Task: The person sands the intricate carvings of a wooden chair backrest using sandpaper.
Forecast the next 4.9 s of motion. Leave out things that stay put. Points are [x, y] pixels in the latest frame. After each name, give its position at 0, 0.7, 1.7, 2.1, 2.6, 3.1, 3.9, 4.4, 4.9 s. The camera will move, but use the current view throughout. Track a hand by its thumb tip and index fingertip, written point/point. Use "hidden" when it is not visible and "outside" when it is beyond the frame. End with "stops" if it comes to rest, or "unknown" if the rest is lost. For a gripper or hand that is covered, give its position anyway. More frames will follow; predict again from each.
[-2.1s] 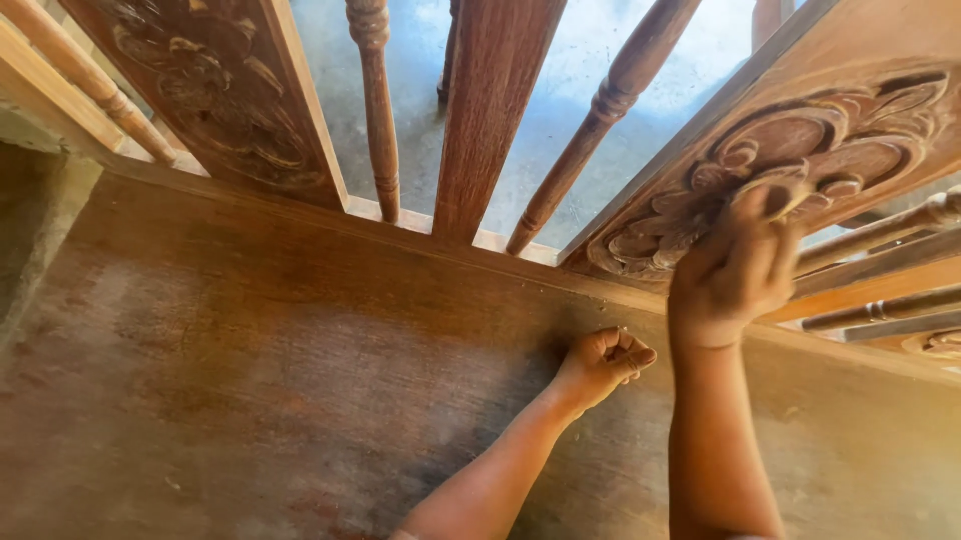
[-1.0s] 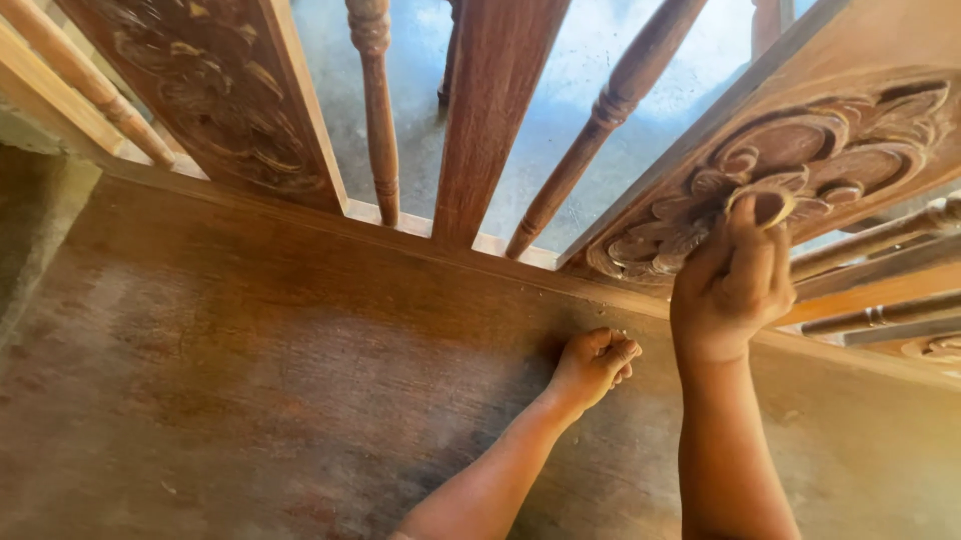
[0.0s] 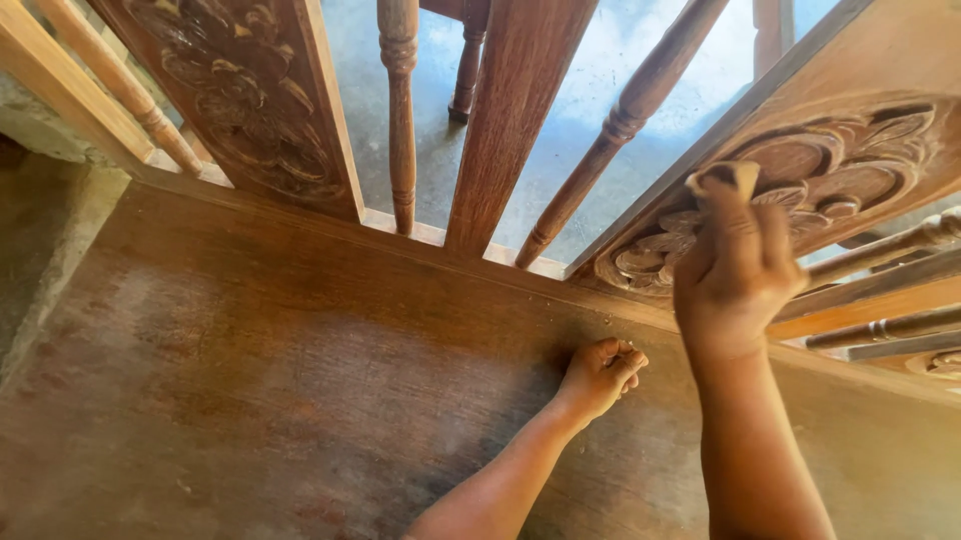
folded piece of sandpaper: [725, 181] [855, 194] [835, 214] [921, 144] [839, 158] [884, 179] [676, 335] [649, 337] outside
left hand: [641, 358]/[643, 367] [636, 357]/[638, 366] [633, 356]/[636, 366] [633, 352]/[636, 362] [638, 349]/[639, 361] [636, 348]/[639, 357] [618, 349]/[637, 335] [649, 333]/[649, 315] outside
right hand: [733, 192]/[710, 179] [826, 200]/[820, 172] [817, 238]/[804, 233] [898, 146]/outside [822, 104]/[821, 159] [897, 160]/[881, 167] [694, 330]/[683, 344] [653, 348]/[653, 326] [679, 335]/[672, 318]

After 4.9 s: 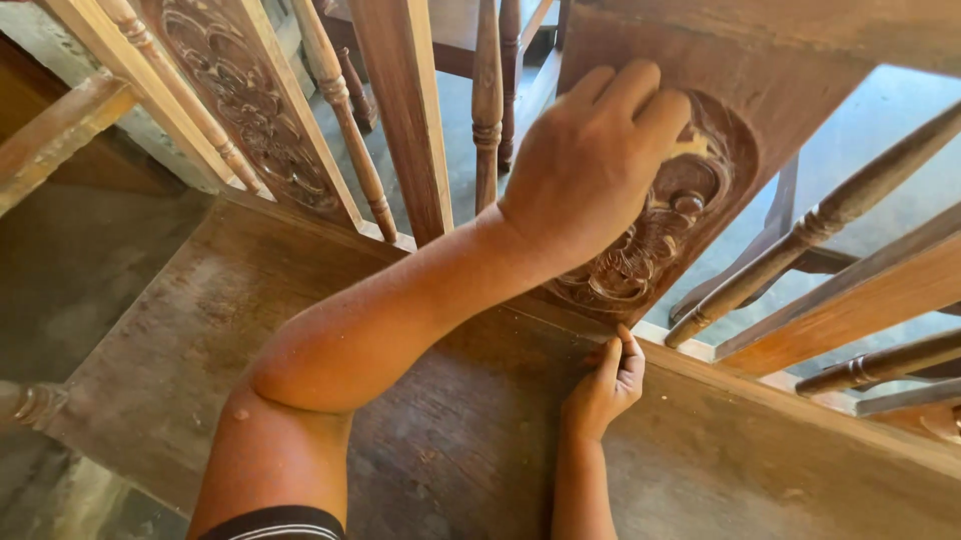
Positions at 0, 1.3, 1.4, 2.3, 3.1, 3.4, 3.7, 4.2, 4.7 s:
folded piece of sandpaper: [688, 145] [686, 162] [682, 167] hidden hidden hidden hidden [686, 154] [696, 150]
left hand: [683, 114]/[656, 127] [649, 145]/[663, 133] [633, 160]/[656, 147] [658, 146]/[677, 146] [738, 143]/[720, 161] [731, 103]/[686, 154] [691, 117]/[681, 148] [675, 115]/[671, 135] [669, 155]/[682, 145]

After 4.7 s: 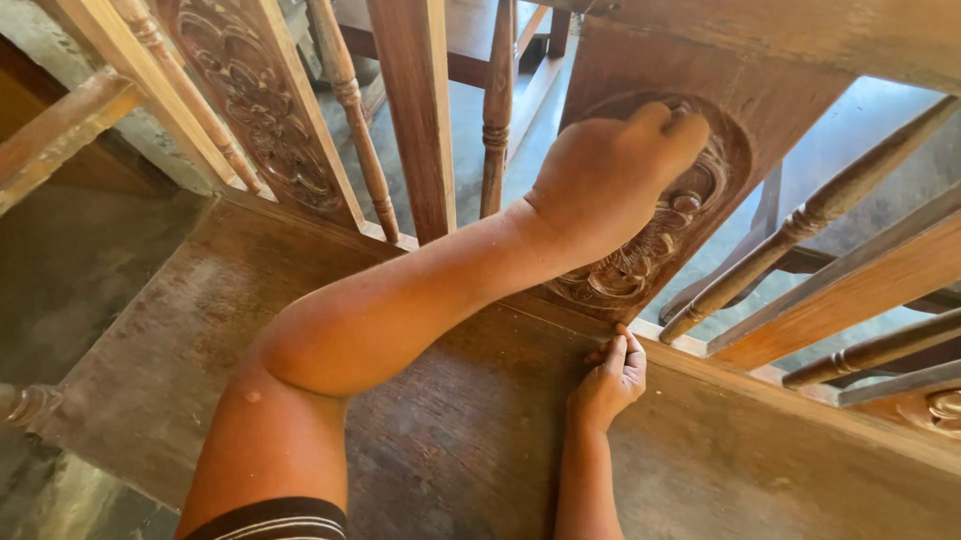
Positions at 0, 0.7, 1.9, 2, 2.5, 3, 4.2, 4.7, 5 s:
folded piece of sandpaper: [684, 147] [695, 143] [639, 166] [635, 168] [710, 154] [768, 131] [625, 130] [648, 115] [668, 126]
left hand: [659, 152]/[671, 142] [659, 125]/[679, 124] [657, 124]/[638, 152] [635, 114]/[623, 132] [689, 124]/[686, 136] [770, 106]/[753, 99] [618, 106]/[617, 99] [636, 75]/[640, 88] [659, 101]/[673, 89]

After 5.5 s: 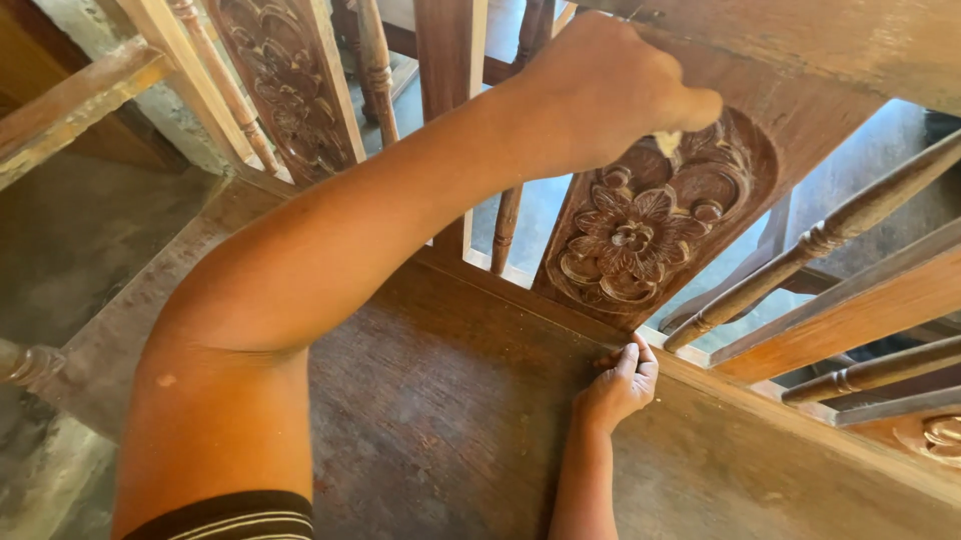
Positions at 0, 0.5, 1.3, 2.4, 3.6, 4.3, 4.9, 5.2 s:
folded piece of sandpaper: [667, 143] [702, 146] [682, 153] [607, 173] [636, 226] [567, 325] [647, 429] [638, 432]
left hand: [659, 98]/[667, 117] [690, 109]/[695, 117] [675, 109]/[677, 121] [601, 178]/[603, 174] [630, 222]/[629, 210] [565, 328]/[542, 326] [582, 403]/[594, 385] [568, 401]/[577, 390]
right hand: [633, 348]/[636, 336] [636, 352]/[638, 337] [636, 351]/[640, 336] [643, 352]/[645, 342] [644, 359]/[648, 350] [567, 359]/[581, 314] [648, 432]/[648, 421] [631, 434]/[640, 420]

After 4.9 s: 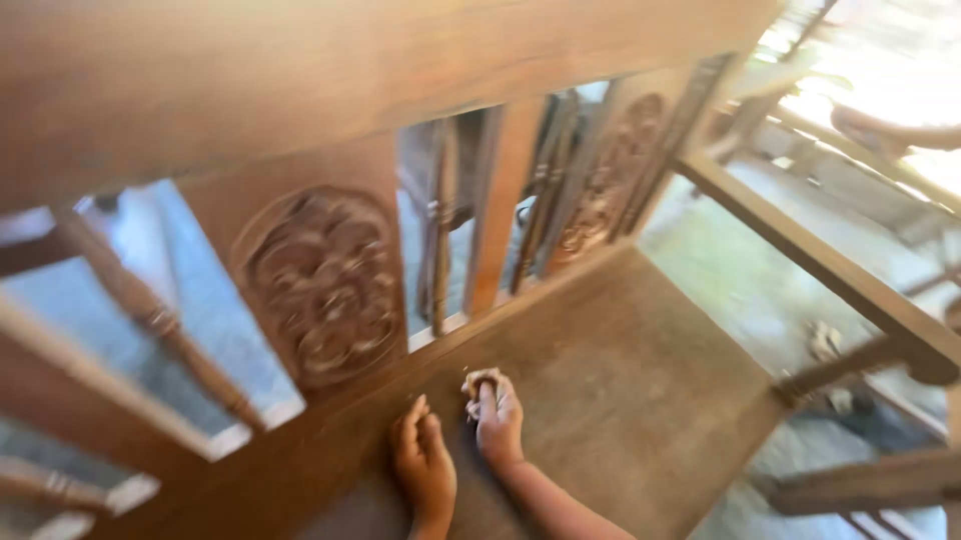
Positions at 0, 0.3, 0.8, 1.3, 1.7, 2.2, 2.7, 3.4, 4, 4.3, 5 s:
folded piece of sandpaper: [480, 386] [478, 392] [471, 387] [477, 328] [401, 221] [408, 199] [415, 234] [384, 227] [388, 218] [377, 231] [360, 237]
left hand: [432, 423]/[425, 402] [422, 429]/[419, 414] [379, 414]/[377, 398] [466, 407]/[469, 396] [477, 407]/[481, 400] [484, 408]/[486, 401] stops
right hand: [483, 386]/[475, 380] [477, 398]/[472, 384] [470, 385]/[464, 378] [487, 332]/[479, 326] [396, 217]/[405, 228] [400, 203]/[416, 221] [410, 249]/[408, 247] [368, 244]/[377, 225] [368, 213]/[394, 232] [361, 203]/[365, 228] [353, 235]/[342, 239]

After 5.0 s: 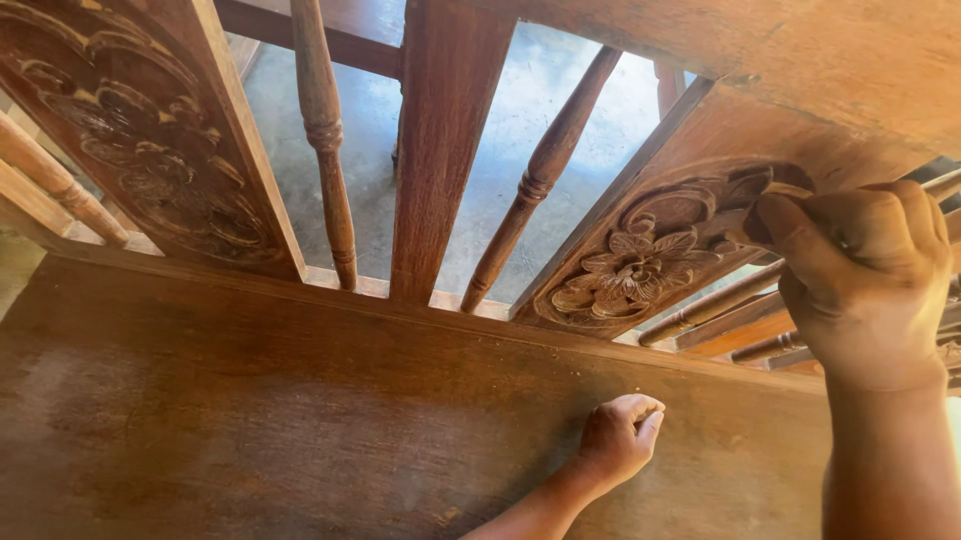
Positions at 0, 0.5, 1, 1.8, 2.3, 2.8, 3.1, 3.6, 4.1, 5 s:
folded piece of sandpaper: [781, 207] [805, 209] [793, 208] [790, 197] [807, 203] [801, 229] [767, 224] [772, 201] hidden hidden
right hand: [765, 199]/[767, 198] [781, 192]/[805, 222] [789, 185]/[806, 235] [810, 192]/[814, 196] [803, 193]/[798, 190] [786, 217]/[778, 208] [763, 185]/[778, 209] [764, 159]/[779, 184] [815, 199]/[788, 197] [736, 185]/[767, 190]

